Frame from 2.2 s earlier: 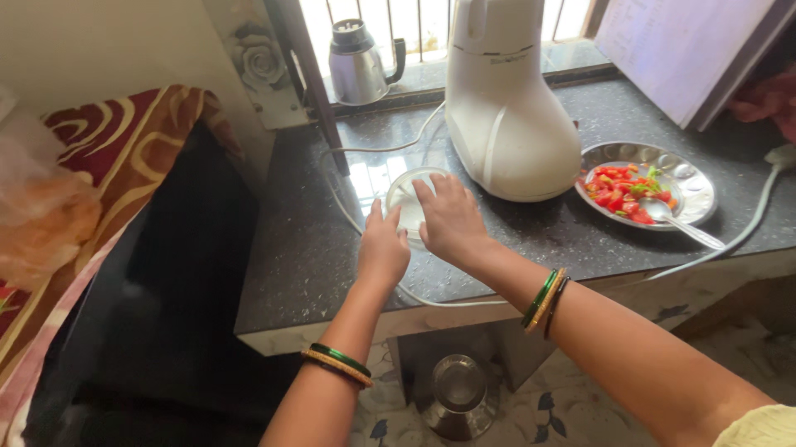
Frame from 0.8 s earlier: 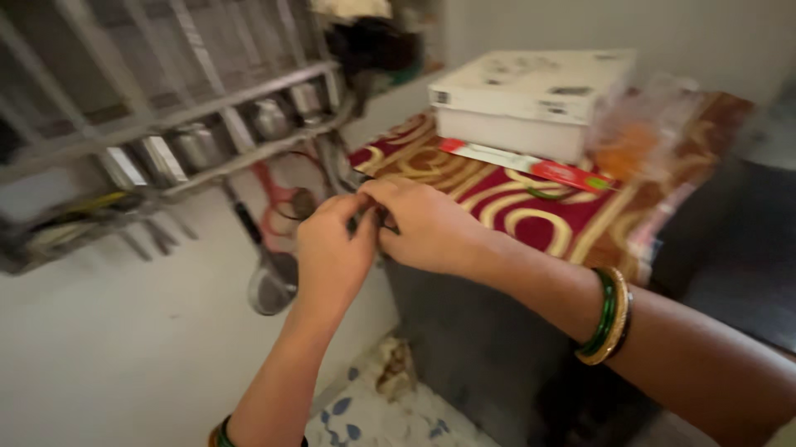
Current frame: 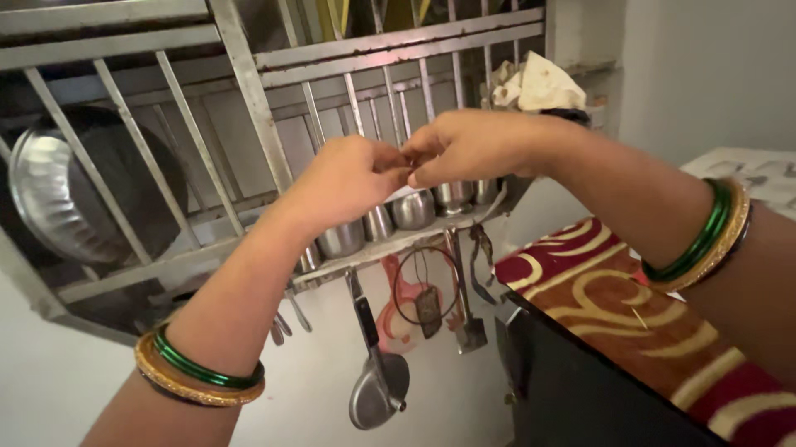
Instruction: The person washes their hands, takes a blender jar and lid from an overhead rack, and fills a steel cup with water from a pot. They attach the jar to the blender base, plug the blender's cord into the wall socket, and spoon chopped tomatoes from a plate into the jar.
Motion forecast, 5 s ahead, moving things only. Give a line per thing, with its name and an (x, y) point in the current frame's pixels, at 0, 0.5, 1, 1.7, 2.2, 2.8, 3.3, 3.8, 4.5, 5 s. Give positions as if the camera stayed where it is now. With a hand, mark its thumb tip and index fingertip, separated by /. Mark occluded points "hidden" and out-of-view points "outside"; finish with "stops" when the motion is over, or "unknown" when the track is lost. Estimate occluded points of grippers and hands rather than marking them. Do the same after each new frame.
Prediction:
steel cup: (377, 221) (377, 221) (377, 221) hidden hidden (384, 187) (387, 203) (400, 225) (447, 245) (501, 272)
left hand: (406, 177)/(404, 166) (401, 256)/(406, 251) (397, 224)/(389, 203) (391, 225)/(387, 197) (402, 246)/(386, 211) (389, 229)/(383, 204) (392, 226)/(378, 198) (407, 244)/(387, 210) (451, 262)/(432, 220) (520, 290)/(492, 235)
right hand: (417, 186)/(399, 175) (413, 254)/(405, 248) (396, 226)/(392, 207) (388, 202)/(385, 189) (388, 203)/(387, 191) (382, 200)/(379, 183) (383, 203)/(384, 183) (406, 237)/(400, 209) (445, 273)/(438, 236) (491, 301)/(504, 255)

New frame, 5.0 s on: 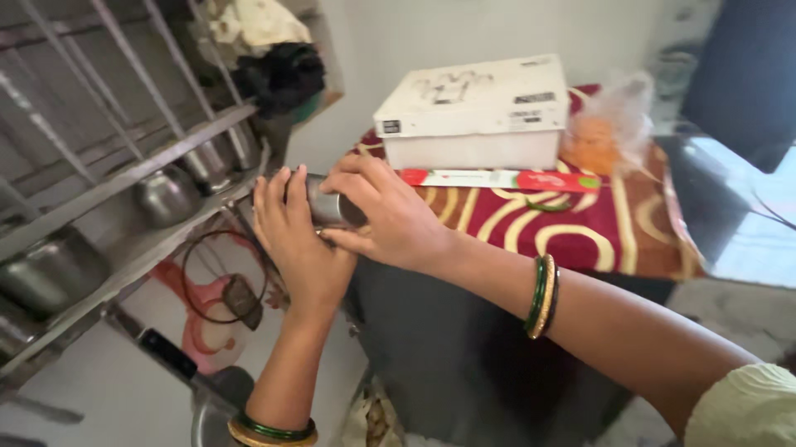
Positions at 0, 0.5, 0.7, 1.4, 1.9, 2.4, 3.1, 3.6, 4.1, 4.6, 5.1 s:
steel cup: (330, 202) (557, 190) (750, 217) outside hidden hidden hidden hidden hidden hidden hidden
left hand: (349, 216)/(300, 171) (482, 182)/(471, 162) (697, 194)/(621, 164) outside unknown
right hand: (330, 237)/(326, 185) (562, 240)/(633, 187) (735, 284)/outside unknown

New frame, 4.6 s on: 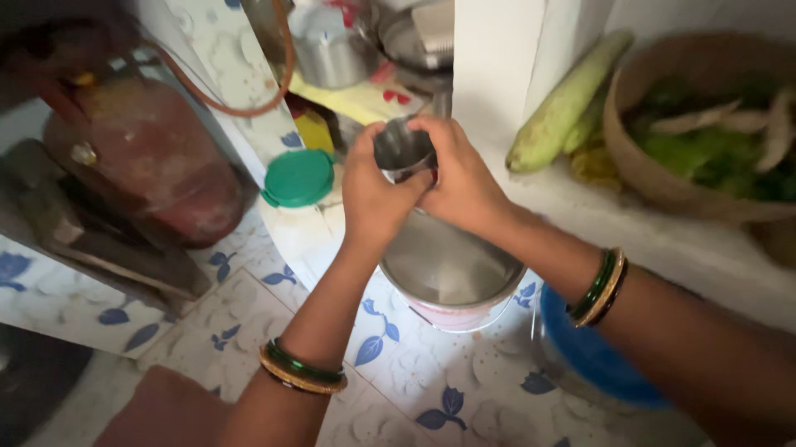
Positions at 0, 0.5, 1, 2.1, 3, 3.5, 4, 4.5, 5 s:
steel cup: (404, 151) (409, 217) (412, 241) (427, 240) (435, 278) (426, 250) (412, 215) (408, 229) (400, 243)
large round steel plate lid: (450, 252) (450, 252) (433, 246) (335, 318) (311, 330) (306, 336) (354, 308) (412, 269) (426, 269)
left hand: (424, 174)/(384, 126) (401, 237)/(385, 198) (391, 271)/(368, 251) (253, 345)/(237, 343) (226, 362)/(211, 362) (219, 369)/(203, 368) (279, 349)/(261, 342) (366, 310)/(354, 307) (378, 289)/(356, 269)
right hand: (415, 186)/(415, 123) (413, 247)/(418, 195) (412, 271)/(421, 221) (423, 264)/(435, 221) (432, 277)/(434, 276) (420, 272)/(428, 249) (403, 239)/(422, 208) (397, 248)/(417, 213) (391, 269)/(409, 232)

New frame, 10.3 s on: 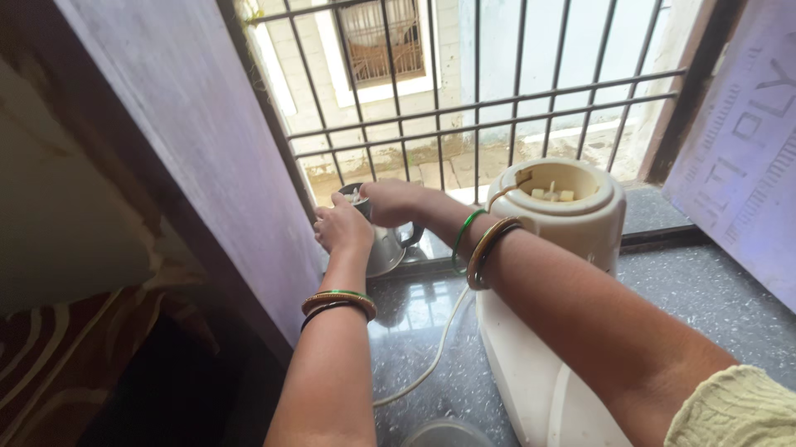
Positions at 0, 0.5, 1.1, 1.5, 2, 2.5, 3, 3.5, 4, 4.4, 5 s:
steel blender jar with black handle: (377, 236) (378, 242) (357, 181) (376, 167) (438, 234) (440, 341) outside outside outside outside hidden
left hand: (370, 220)/(339, 198) (374, 224)/(350, 210) (350, 164)/(334, 165) (367, 165)/(334, 174) (380, 275)/(364, 286) (406, 406)/(403, 410) outside outside outside outside outside
right hand: (382, 213)/(365, 194) (377, 224)/(370, 199) (399, 144)/(427, 133) (485, 81)/(462, 124) (493, 131)/(469, 157) (477, 260)/(481, 262) outside outside outside outside outside

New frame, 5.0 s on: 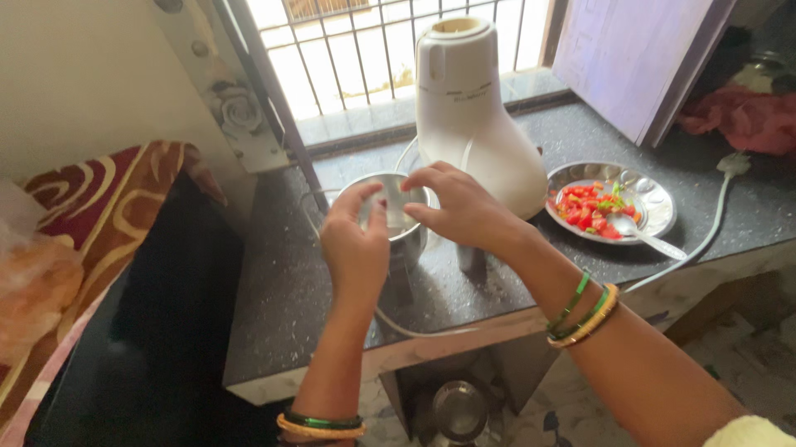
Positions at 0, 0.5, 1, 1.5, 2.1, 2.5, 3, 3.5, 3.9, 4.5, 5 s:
steel cup: (471, 255) (468, 232) (473, 225) (439, 171) (473, 200) (477, 220) (473, 225) (473, 225) (473, 225) hidden hidden
steel blender jar with black handle: (388, 221) (388, 221) (388, 221) (388, 215) (387, 216) (388, 216) (381, 215) (347, 214) (335, 202) (347, 168) (551, 171)
left hand: (378, 203)/(376, 187) (432, 207)/(427, 197) (404, 206)/(399, 198) (376, 216)/(351, 194) (377, 218)/(332, 204) (377, 222)/(345, 219) (370, 219)/(352, 215) (351, 256)/(326, 231) (341, 248)/(317, 222) (361, 218)/(308, 199) (495, 222)/(438, 155)
right hand: (408, 211)/(408, 187) (460, 245)/(474, 189) (459, 242)/(486, 183) (441, 206)/(433, 125) (459, 210)/(479, 145) (464, 236)/(485, 180) (388, 262)/(411, 210) (382, 271)/(395, 243) (378, 262)/(389, 235) (384, 235)/(412, 216) (546, 284)/(593, 245)

